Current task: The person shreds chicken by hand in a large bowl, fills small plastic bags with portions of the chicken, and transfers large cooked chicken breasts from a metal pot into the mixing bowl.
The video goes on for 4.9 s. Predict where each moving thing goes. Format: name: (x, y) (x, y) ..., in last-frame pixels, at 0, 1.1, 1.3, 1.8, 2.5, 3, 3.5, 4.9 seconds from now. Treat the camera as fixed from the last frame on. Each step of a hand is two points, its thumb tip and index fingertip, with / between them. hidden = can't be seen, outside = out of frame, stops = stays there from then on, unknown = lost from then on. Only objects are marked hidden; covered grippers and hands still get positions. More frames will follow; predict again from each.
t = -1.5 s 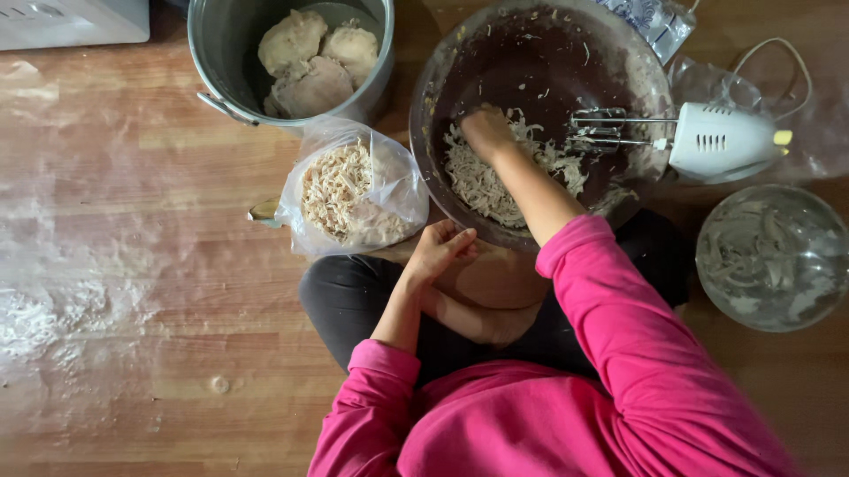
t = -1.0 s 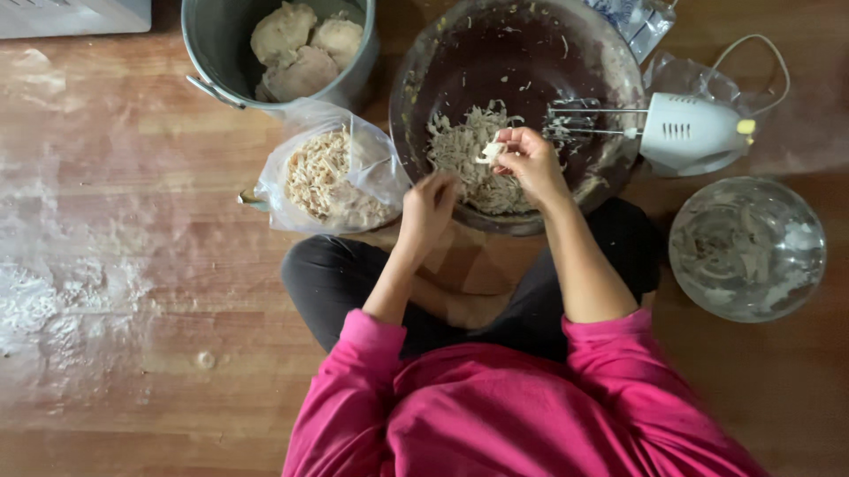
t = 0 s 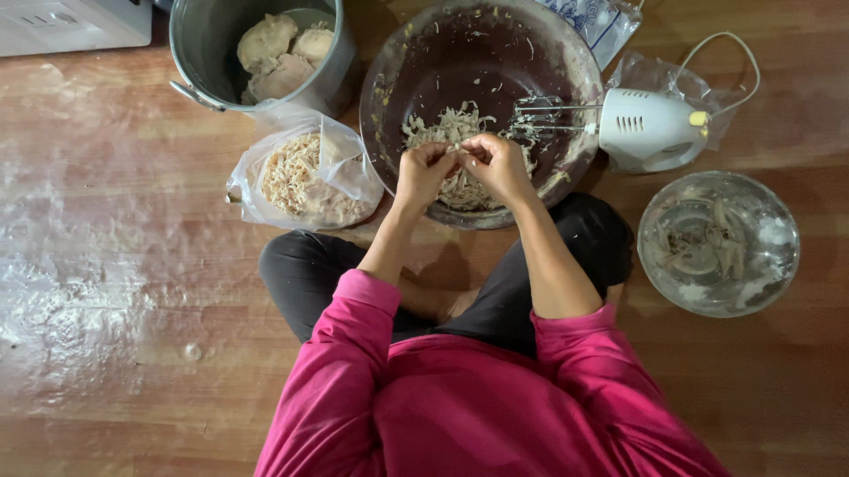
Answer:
small piece of cooked chicken: (456, 151) (462, 146) (469, 143) (474, 140) (466, 141) (470, 152) (487, 161) (501, 132)
left hand: (456, 154)/(457, 151) (456, 146)/(460, 144) (464, 147)/(469, 146) (466, 137)/(457, 135) (450, 144)/(452, 151) (465, 153)/(466, 150) (447, 188)/(448, 184) (452, 144)/(453, 135)
right hand: (460, 158)/(461, 145) (467, 155)/(461, 139) (480, 151)/(472, 143) (484, 149)/(482, 148) (476, 156)/(472, 146) (473, 153)/(469, 148) (492, 160)/(489, 152) (503, 141)/(504, 138)

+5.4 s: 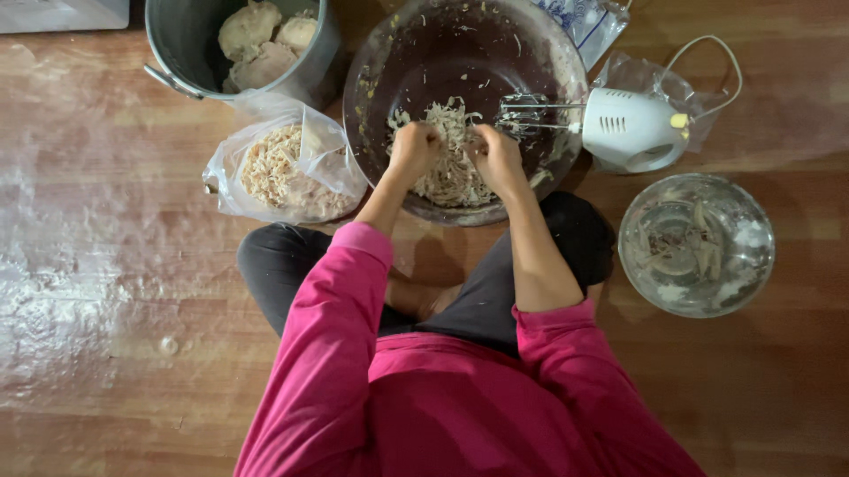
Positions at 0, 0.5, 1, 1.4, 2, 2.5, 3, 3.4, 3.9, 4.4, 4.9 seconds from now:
small piece of cooked chicken: (472, 135) (462, 136) (473, 137) (497, 132) hidden hidden hidden hidden hidden hidden hidden
small piece of cooked chicken: hidden hidden hidden hidden hidden hidden (451, 168) (450, 138) (449, 136) (454, 139) (467, 133)
left hand: (435, 143)/(437, 141) (450, 139)/(447, 140) (447, 172)/(445, 169) (425, 147)/(427, 148) (427, 144)/(426, 108) (415, 151)/(421, 129) (427, 161)/(434, 149) (448, 150)/(441, 142) (438, 145)/(439, 130) (442, 145)/(449, 145) (439, 139)/(446, 126)
right hand: (471, 149)/(468, 134) (469, 136)/(474, 133) (477, 135)/(478, 131) (494, 135)/(488, 128) (479, 183)/(486, 171) (476, 175)/(482, 161) (454, 160)/(449, 154) (457, 143)/(456, 128) (457, 143)/(458, 126) (462, 139)/(454, 131) (465, 143)/(458, 130)

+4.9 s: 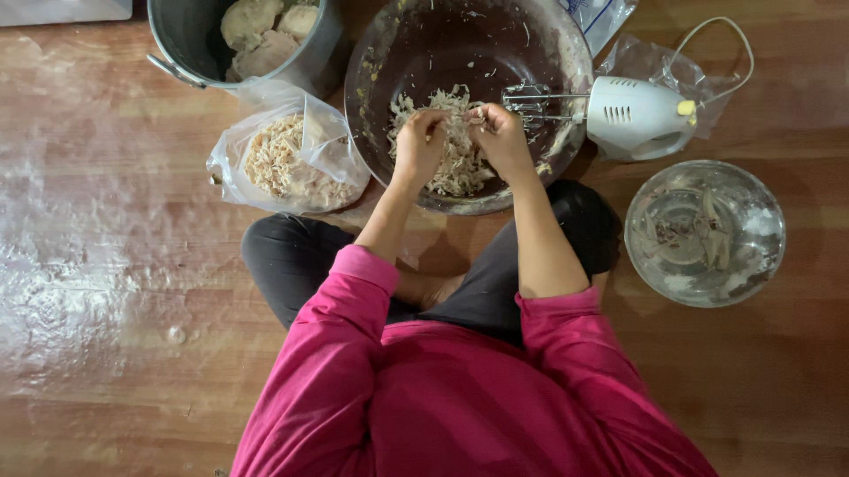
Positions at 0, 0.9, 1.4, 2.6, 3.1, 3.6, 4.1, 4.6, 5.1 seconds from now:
clear plastic bag of shredded chicken: (289, 156) (289, 156) (289, 156) (296, 165) (276, 174) (265, 172) (265, 148) stops
small piece of cooked chicken: (470, 122) (456, 136) hidden hidden hidden hidden hidden hidden hidden
large handful of shredded chicken: hidden hidden (431, 136) (444, 106) (402, 88) (233, 133) (272, 146) hidden hidden
left hand: (442, 129)/(448, 116) (440, 126)/(449, 106) (411, 154)/(413, 132) (344, 211)/(312, 188) (277, 192)/(257, 185) (212, 179)/(210, 178) (206, 175)/(193, 155) (223, 177)/(207, 156) (230, 177)/(209, 158)
right hand: (467, 132)/(460, 119) (472, 120)/(475, 121) (430, 179)/(424, 127) (437, 126)/(437, 80) (391, 94)/(382, 62) (236, 145)/(221, 128) (278, 188)/(269, 186) (270, 155)/(272, 148) (280, 168)/(252, 166)

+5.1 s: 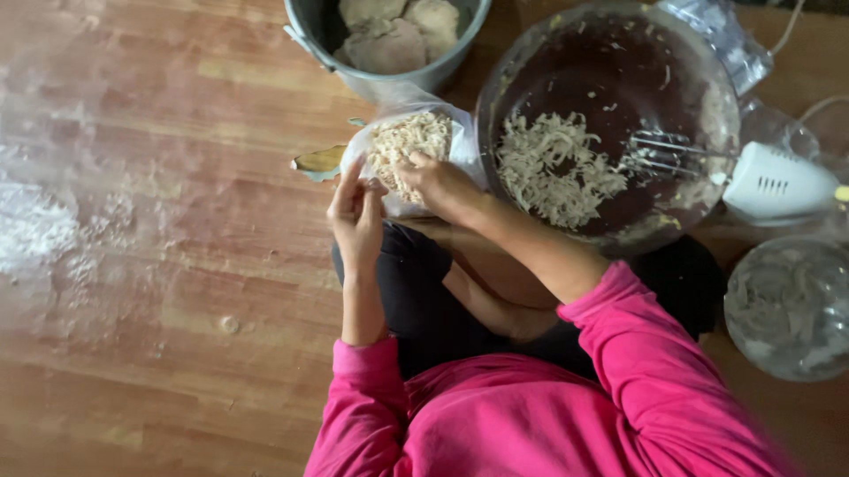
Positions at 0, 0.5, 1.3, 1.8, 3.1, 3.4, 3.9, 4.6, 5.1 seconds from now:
clear plastic bag of shredded chicken: (413, 155) (419, 164) (419, 164) (419, 164) (402, 171) (402, 168) (404, 164) (408, 160) (417, 168)
handful of shredded chicken: hidden hidden (527, 185) (576, 145) (401, 147) hidden hidden hidden hidden
left hand: (374, 186)/(357, 162) (527, 230)/(515, 242) (523, 220)/(519, 218) (424, 189)/(417, 179) (368, 215)/(344, 162) (372, 215)/(351, 162) (376, 220)/(353, 168) (377, 219)/(353, 167) (457, 213)/(461, 202)
right hand: (424, 183)/(391, 175) (546, 128)/(560, 117) (523, 204)/(526, 173) (574, 153)/(572, 115) (399, 150)/(408, 138) (403, 157)/(411, 155) (396, 177)/(395, 169) (380, 185)/(379, 174) (523, 123)/(527, 125)

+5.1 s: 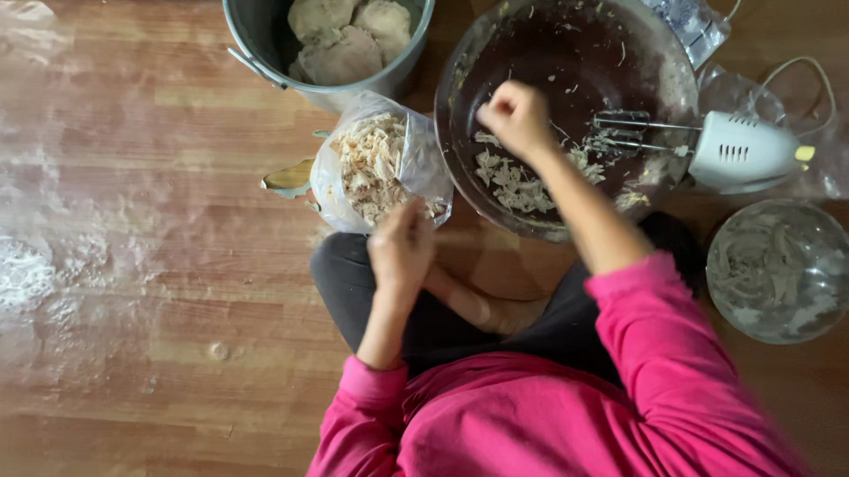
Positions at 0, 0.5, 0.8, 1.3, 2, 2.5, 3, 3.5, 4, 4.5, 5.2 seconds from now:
clear plastic bag of shredded chicken: (379, 167) (379, 167) (379, 167) (379, 167) (379, 167) (379, 167) (379, 167) (379, 167) (378, 183) stops
small handful of shredded chicken: hidden hidden hidden (511, 192) (541, 203) (525, 204) (506, 179) (544, 169) (433, 160) (369, 164) hidden
left hand: (424, 219)/(427, 207) (502, 229)/(497, 239) (507, 227)/(501, 232) (511, 225)/(507, 221) (506, 224)/(502, 219) (508, 226)/(503, 220) (506, 232)/(494, 239) (446, 190)/(409, 156) (475, 228)/(467, 207) (359, 218)/(338, 210) (344, 209)/(336, 216)
right hand: (484, 118)/(489, 120) (509, 151)/(508, 149) (502, 203)/(491, 190) (502, 182)/(502, 168) (543, 168)/(561, 150) (500, 193)/(524, 181) (495, 158)/(490, 168) (530, 131)/(508, 148) (417, 125)/(407, 145) (375, 176)/(376, 173) (414, 183)/(414, 179)

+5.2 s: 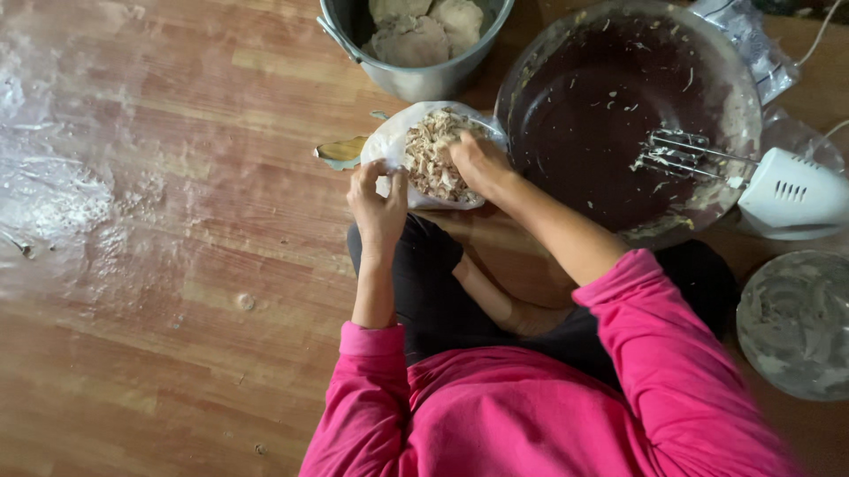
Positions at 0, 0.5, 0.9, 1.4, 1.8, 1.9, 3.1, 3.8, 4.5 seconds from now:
clear plastic bag of shredded chicken: (430, 155) (429, 151) (430, 154) (422, 153) (346, 134) (301, 124) (299, 110) stops
left hand: (399, 171)/(390, 176) (395, 170)/(382, 166) (400, 172)/(372, 144) (354, 153)/(338, 133) (185, 51)/(154, 17) (112, 12)/outside (506, 196)/(497, 189) (596, 176)/(589, 168) (529, 107)/(518, 106)
right hand: (463, 165)/(463, 161) (461, 155)/(461, 161) (451, 155)/(449, 151) (491, 115)/(485, 119) (442, 45)/(424, 14) outside (618, 209)/(613, 205) (634, 204)/(638, 188) (621, 194)/(621, 183)

